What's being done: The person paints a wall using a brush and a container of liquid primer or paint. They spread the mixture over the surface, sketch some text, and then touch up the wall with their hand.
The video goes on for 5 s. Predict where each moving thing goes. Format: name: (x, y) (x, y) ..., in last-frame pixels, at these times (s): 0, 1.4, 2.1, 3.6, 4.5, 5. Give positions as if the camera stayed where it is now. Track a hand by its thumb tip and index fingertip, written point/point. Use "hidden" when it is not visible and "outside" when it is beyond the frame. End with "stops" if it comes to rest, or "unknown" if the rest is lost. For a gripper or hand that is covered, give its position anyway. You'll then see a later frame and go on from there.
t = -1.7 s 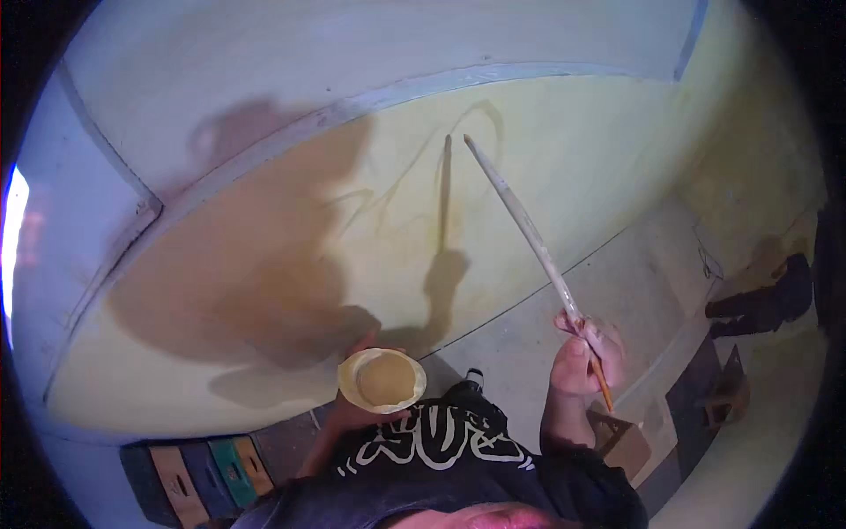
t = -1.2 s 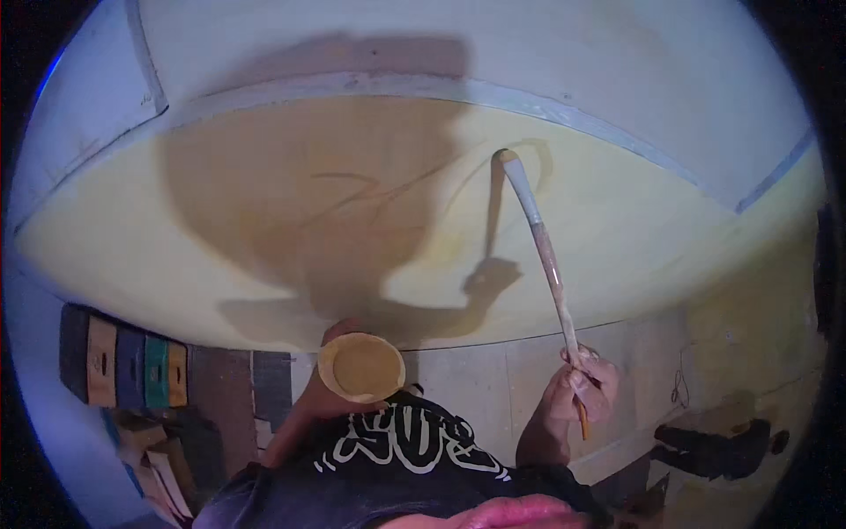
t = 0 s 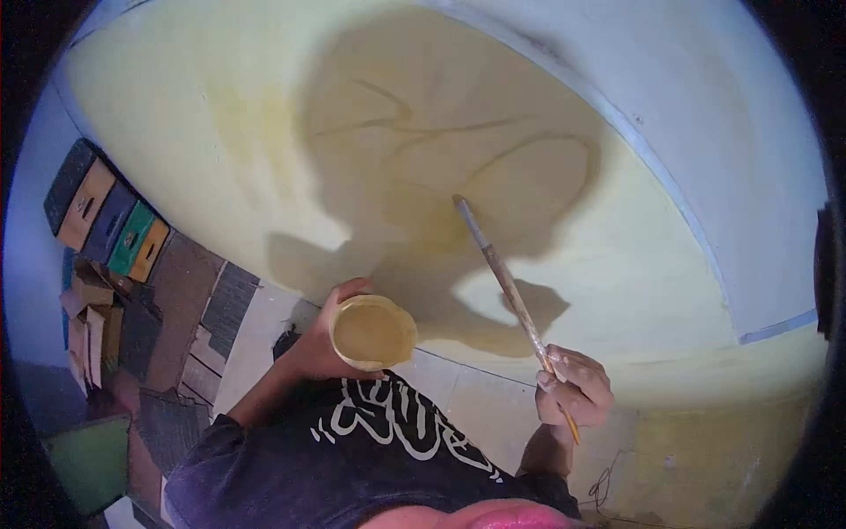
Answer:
small yellow paint cup: (373, 333) (356, 361) (241, 354) (245, 364) (275, 371) (307, 377)
long wooden paintbrush: (521, 309) (419, 368) (261, 305) (278, 318) (293, 371) (330, 408)
left hand: (381, 377)/(365, 281) (358, 394)/(362, 315) (261, 393)/(237, 316) (249, 404)/(241, 320) (264, 399)/(277, 337) (294, 399)/(307, 346)
right hand: (537, 368)/(542, 378) (410, 391)/(419, 368) (549, 265)/(583, 243) (359, 398)/(359, 405) (322, 358)/(317, 340) (370, 413)/(362, 403)

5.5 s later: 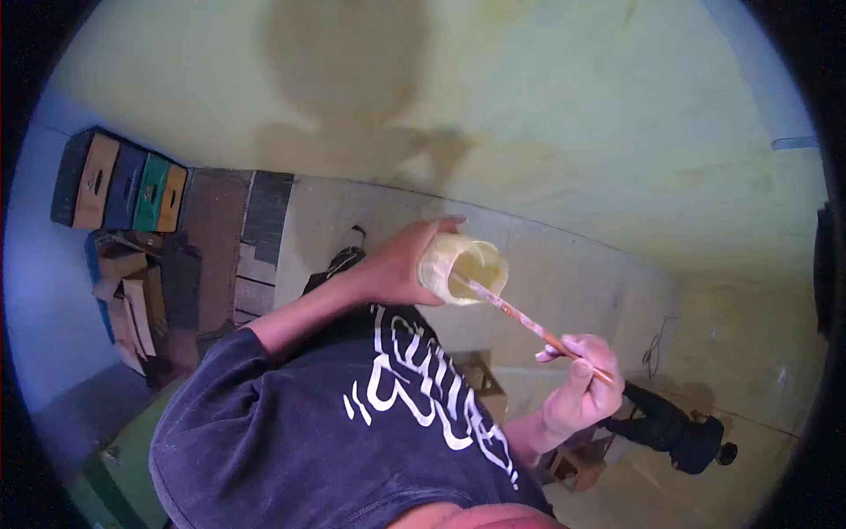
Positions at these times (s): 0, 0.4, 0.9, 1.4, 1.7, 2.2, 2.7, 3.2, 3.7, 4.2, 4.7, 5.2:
small yellow paint cup: (463, 270) (490, 234) (543, 211) (576, 245) (539, 267) (506, 235) (457, 234) (481, 199) (480, 192) (538, 213) (547, 222) (527, 221)
long wooden paintbrush: (533, 327) (582, 294) (595, 308) (603, 324) (591, 356) (584, 302) (639, 235) (669, 229) (667, 224) (678, 217) (681, 192) (688, 187)
left hand: (445, 303)/(455, 223) (470, 277)/(494, 171) (521, 255)/(554, 173) (553, 286)/(583, 216) (526, 307)/(546, 238) (504, 275)/(499, 196) (456, 270)/(445, 189) (462, 238)/(492, 163) (473, 233)/(487, 159) (539, 253)/(537, 180) (552, 260)/(541, 189) (537, 262)/(523, 187)
right hand: (583, 357)/(573, 340) (656, 383)/(651, 348) (649, 450)/(656, 402) (651, 443)/(653, 415) (626, 444)/(627, 419) (649, 371)/(637, 361) (645, 366)/(651, 348) (642, 355)/(658, 342) (647, 347)/(660, 347) (669, 322)/(685, 314) (664, 301)/(688, 293) (657, 302)/(685, 294)

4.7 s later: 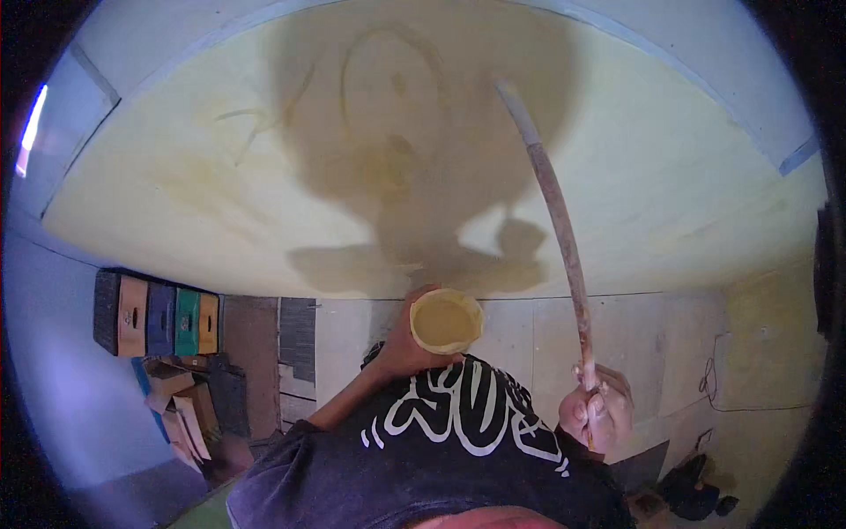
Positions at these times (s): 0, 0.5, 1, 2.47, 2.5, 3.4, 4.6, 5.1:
small yellow paint cup: (447, 321) (423, 328) (414, 337) (361, 327) (362, 328) (368, 322) (348, 318) (363, 318)
long wooden paintbrush: (566, 238) (569, 228) (567, 239) (530, 303) (526, 302) (563, 231) (512, 299) (556, 285)
left hand: (461, 359)/(435, 288) (440, 366)/(415, 293) (435, 377)/(408, 303) (367, 370)/(370, 303) (367, 370)/(371, 303) (380, 369)/(374, 292) (351, 363)/(362, 294) (367, 370)/(372, 292)
right hand: (570, 396)/(593, 387) (550, 403)/(576, 395) (549, 390)/(563, 382) (487, 431)/(500, 423) (485, 431)/(499, 424) (540, 362)/(551, 348) (472, 398)/(481, 389) (511, 397)/(522, 388)

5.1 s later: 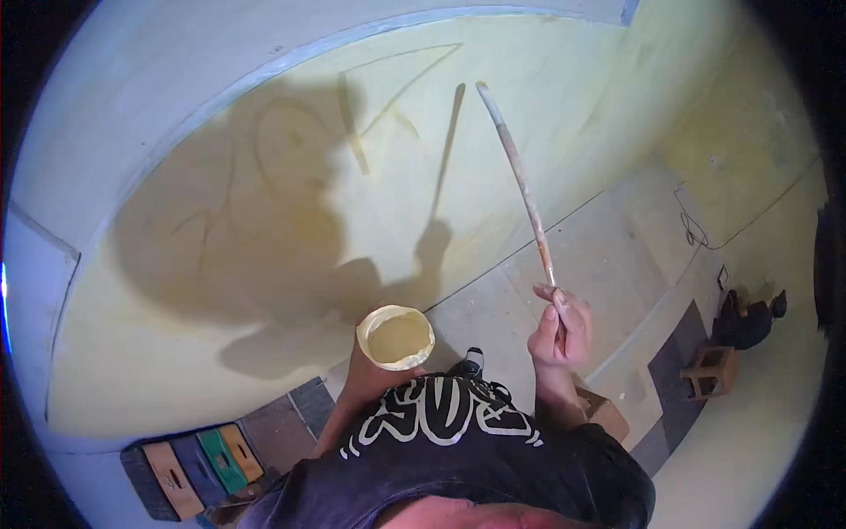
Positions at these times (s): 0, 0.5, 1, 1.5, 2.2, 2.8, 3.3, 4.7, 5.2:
small yellow paint cup: (395, 337) (392, 343) (391, 339) (398, 351) (407, 346) (419, 370) (418, 398) (434, 422) (435, 416)
long wooden paintbrush: (531, 208) (513, 180) (515, 181) (487, 250) (517, 209) (453, 198) (510, 277) (464, 438) (489, 427)
left hand: (425, 376)/(388, 313) (424, 374)/(379, 319) (427, 369)/(379, 314) (431, 379)/(381, 325) (437, 377)/(392, 326) (453, 388)/(402, 350) (452, 422)/(411, 381) (457, 443)/(415, 403) (452, 447)/(438, 399)
right hand: (553, 306)/(557, 293) (548, 278)/(548, 264) (552, 278)/(552, 264) (519, 319)/(518, 310) (559, 297)/(554, 274) (494, 269)/(487, 259) (540, 313)/(535, 306) (466, 430)/(466, 427) (464, 446)/(472, 432)

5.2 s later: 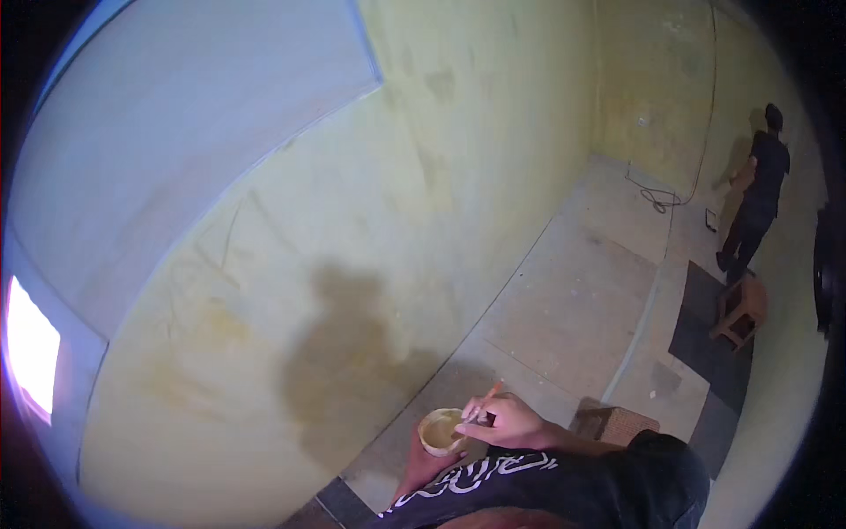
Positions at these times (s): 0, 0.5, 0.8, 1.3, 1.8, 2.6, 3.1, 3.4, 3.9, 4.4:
small yellow paint cup: (443, 432) (422, 476) (397, 490) (298, 438) (294, 468) (317, 253) (290, 229) (284, 239) (278, 311) (229, 325)
long wooden paintbrush: (478, 409) (449, 506) outside (348, 513) (322, 511) (419, 108) (358, 87) (352, 97) (221, 193) (244, 276)
left hand: (468, 455)/(443, 419) (439, 499)/(425, 452) (406, 523)/(394, 460) (300, 487)/(291, 393) (301, 517)/(283, 422) (350, 292)/(289, 239) (320, 251)/(279, 224) (302, 260)/(277, 234) (296, 340)/(285, 294) (257, 353)/(236, 303)
right hand: (461, 430)/(467, 420) (420, 502)/(429, 497) (389, 522)/(405, 522) (329, 496)/(327, 487) (265, 496)/(276, 498) (380, 135)/(387, 132) (335, 111)/(333, 95) (298, 129)/(315, 135) (204, 214)/(217, 210) (135, 81)/(149, 51)

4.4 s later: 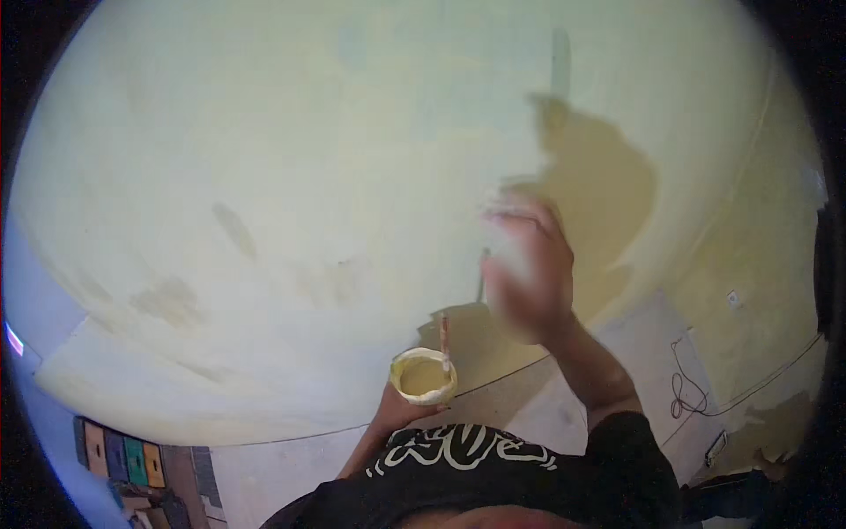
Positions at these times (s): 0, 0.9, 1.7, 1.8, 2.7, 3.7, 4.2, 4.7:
small yellow paint cup: (423, 377) (414, 388) (403, 419) (403, 417) (396, 414) (397, 413) (398, 413) (403, 408)
long wooden paintbrush: (446, 346) (362, 396) (366, 442) (367, 440) (365, 437) (365, 439) (362, 438) (361, 429)
left hand: (445, 408)/(429, 359) (442, 409)/(400, 366) (432, 422)/(387, 408) (434, 420)/(391, 408) (428, 417)/(386, 405) (428, 418)/(377, 403) (430, 420)/(378, 399) (436, 416)/(385, 390)

